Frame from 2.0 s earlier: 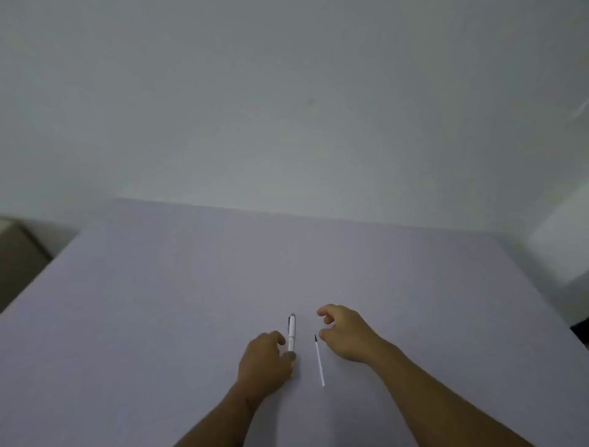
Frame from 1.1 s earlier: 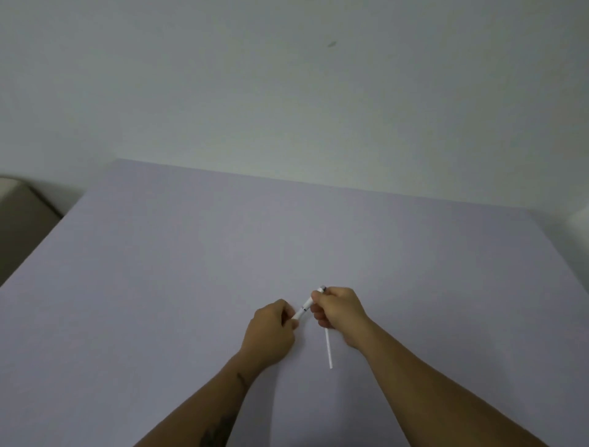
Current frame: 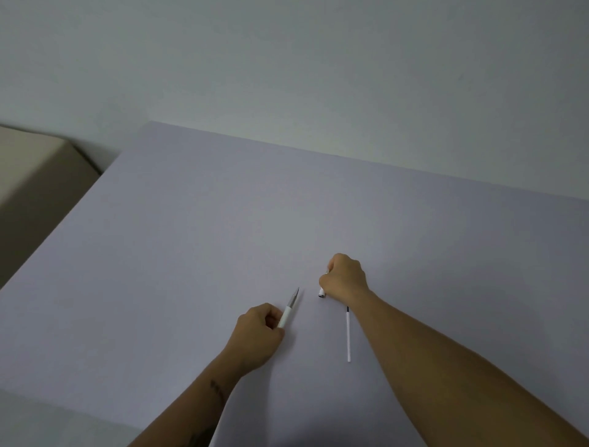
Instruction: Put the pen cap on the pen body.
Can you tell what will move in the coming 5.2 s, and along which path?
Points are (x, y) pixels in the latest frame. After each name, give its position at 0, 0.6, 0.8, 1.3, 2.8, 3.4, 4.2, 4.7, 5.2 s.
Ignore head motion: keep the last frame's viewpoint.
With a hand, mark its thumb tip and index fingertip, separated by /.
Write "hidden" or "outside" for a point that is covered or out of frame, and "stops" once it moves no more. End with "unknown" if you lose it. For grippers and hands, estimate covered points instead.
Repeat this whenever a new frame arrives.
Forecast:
white pen barrel: (283, 321) (298, 315) (306, 317) (313, 322) (305, 323) (308, 318) (305, 321) stops
silver pen tip section: (294, 298) (317, 292) (325, 296) (337, 299) (328, 296) (328, 294) (326, 295) stops
left hand: (279, 329)/(283, 323) (298, 322)/(296, 315) (306, 323)/(306, 319) (306, 322)/(315, 328) (300, 326)/(311, 329) (301, 321)/(310, 321) (300, 324)/(307, 323) stops
right hand: (332, 282)/(330, 278) (313, 296)/(309, 301) (324, 296)/(321, 304) (337, 298)/(326, 301) (326, 295)/(316, 295) (328, 290)/(317, 294) (320, 292)/(315, 299) stops

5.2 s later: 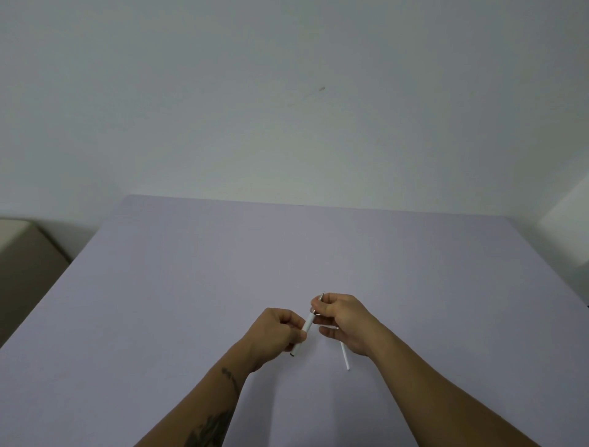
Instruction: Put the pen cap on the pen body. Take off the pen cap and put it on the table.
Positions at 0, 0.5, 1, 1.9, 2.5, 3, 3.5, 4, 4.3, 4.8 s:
white pen barrel: (305, 330) (305, 332) (306, 334) (305, 337) (303, 339) (299, 333) (295, 324) (297, 328) (305, 330) (303, 342)
silver pen tip section: (318, 305) (318, 307) (318, 309) (319, 312) (320, 315) (334, 290) (331, 306) stops
clear ink cartridge with dark tip: hidden hidden hidden hidden hidden (316, 303) (313, 283) (314, 288) (324, 295) (355, 297)
right hand: (314, 303)/(309, 309) (319, 303)/(311, 307) (320, 308)/(311, 310) (320, 311)/(312, 315) (324, 316)/(312, 313) (337, 288)/(332, 287) (333, 302)/(332, 298) (338, 298)/(333, 295) (317, 315)/(312, 316) (350, 299)/(346, 303)

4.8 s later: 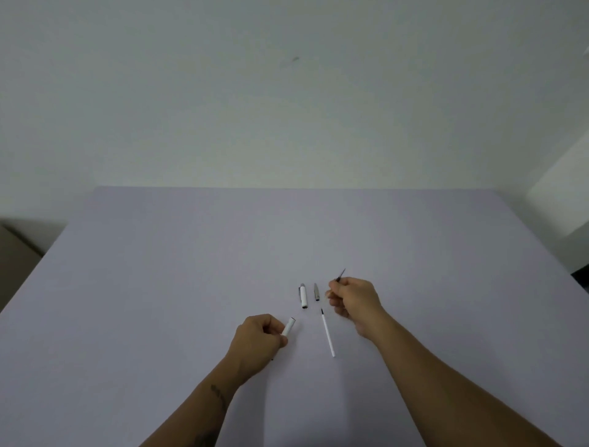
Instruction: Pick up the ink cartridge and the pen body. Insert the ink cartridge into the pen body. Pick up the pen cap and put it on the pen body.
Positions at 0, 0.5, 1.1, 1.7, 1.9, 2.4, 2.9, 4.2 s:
white pen barrel: (284, 335) (286, 348) (287, 342) (272, 353) (275, 354) (275, 348) (278, 333) (282, 333)
silver pen tip section: (317, 292) (317, 292) (317, 292) (317, 292) (317, 292) (317, 292) (317, 292) (301, 279)
white ink cartridge: (328, 333) (328, 333) (324, 328) (299, 306) (292, 306) (289, 313) (283, 312) (287, 308)
clear ink cartridge with dark tip: (333, 288) (348, 317) (344, 323) stops
left hand: (283, 338)/(286, 336) (285, 351)/(287, 351) (287, 346)/(293, 342) (272, 358)/(274, 356) (274, 359)/(278, 358) (275, 353)/(277, 352) (277, 338)/(278, 337) (280, 337)/(285, 335)
right hand: (333, 286)/(328, 291) (348, 325)/(346, 319) (327, 333)/(331, 329) (304, 307)/(302, 314) (299, 303)/(294, 310) (293, 306)/(291, 313) (327, 300)/(322, 290) (304, 279)/(298, 282)

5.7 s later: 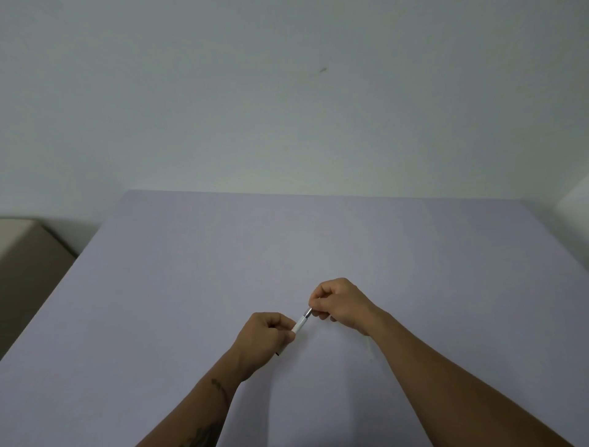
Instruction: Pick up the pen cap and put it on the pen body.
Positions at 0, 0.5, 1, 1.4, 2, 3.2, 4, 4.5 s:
white pen barrel: (293, 333) (293, 334) (297, 343) (301, 348) (307, 349) (304, 347) (308, 351) (305, 345)
silver pen tip section: (311, 309) (306, 308) (307, 313) (310, 317) (317, 318) (316, 317) (319, 322) (316, 315)
left hand: (290, 334)/(296, 332) (290, 338)/(297, 336) (296, 345)/(300, 344) (302, 351)/(304, 349) (307, 352)/(308, 350) (308, 350)/(306, 347) (313, 354)/(310, 352) (311, 349)/(307, 346)
right hand: (314, 304)/(311, 308) (312, 298)/(303, 302) (301, 310)/(310, 314) (307, 311)/(309, 314) (308, 313)/(320, 318) (309, 311)/(316, 318) (311, 314)/(312, 323) (318, 311)/(312, 314)

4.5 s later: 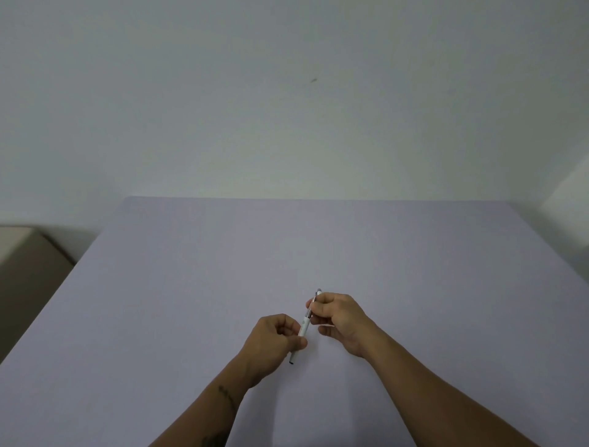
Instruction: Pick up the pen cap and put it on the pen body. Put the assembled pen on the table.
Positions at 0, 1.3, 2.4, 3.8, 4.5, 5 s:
white pen barrel: (300, 338) (306, 335) (305, 330) (310, 330) (299, 326) (280, 318)
silver pen tip section: (310, 310) (317, 308) (315, 302) (318, 302) (309, 300) (281, 292)
left hand: (305, 342)/(301, 339) (310, 336)/(310, 335) (307, 332)/(308, 330) (312, 333)/(311, 329) (300, 327)/(301, 327) (279, 319)/(281, 319)
right hand: (312, 306)/(306, 309) (317, 302)/(312, 307) (312, 298)/(310, 304) (310, 297)/(316, 305) (318, 305)/(315, 303) (323, 296)/(331, 293)

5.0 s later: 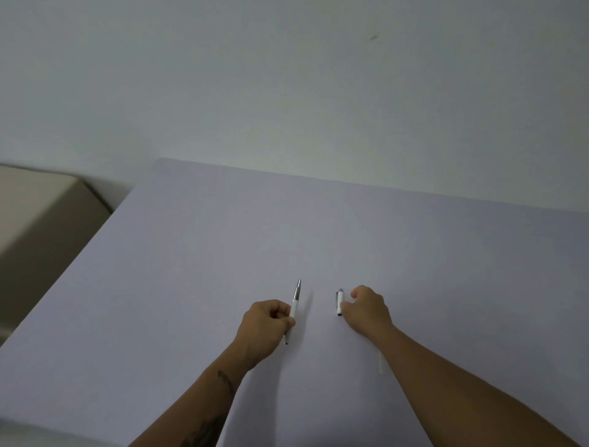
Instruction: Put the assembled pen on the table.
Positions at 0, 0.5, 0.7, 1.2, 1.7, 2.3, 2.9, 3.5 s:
white pen barrel: (292, 319) (291, 327) (289, 329) (292, 341) (299, 338) (348, 347) (344, 358) (347, 356)
white pen cap with clip: (340, 302) (336, 300) (325, 294) (322, 301) (318, 311) (357, 311) (342, 317) (344, 320)
silver pen tip section: (297, 290) (296, 299) (297, 300) (307, 315) hidden hidden hidden hidden
left hand: (291, 320)/(293, 321) (290, 329)/(292, 330) (288, 332)/(290, 332) (292, 344)/(294, 346) (297, 340)/(300, 341) (317, 343)/(314, 325) (306, 360)/(291, 314) (305, 361)/(291, 314)
right hand: (344, 300)/(354, 296) (335, 303)/(340, 306) (324, 296)/(323, 293) (323, 296)/(320, 292) (321, 305)/(314, 302) (353, 320)/(345, 315) (344, 331)/(345, 312) (347, 333)/(352, 321)

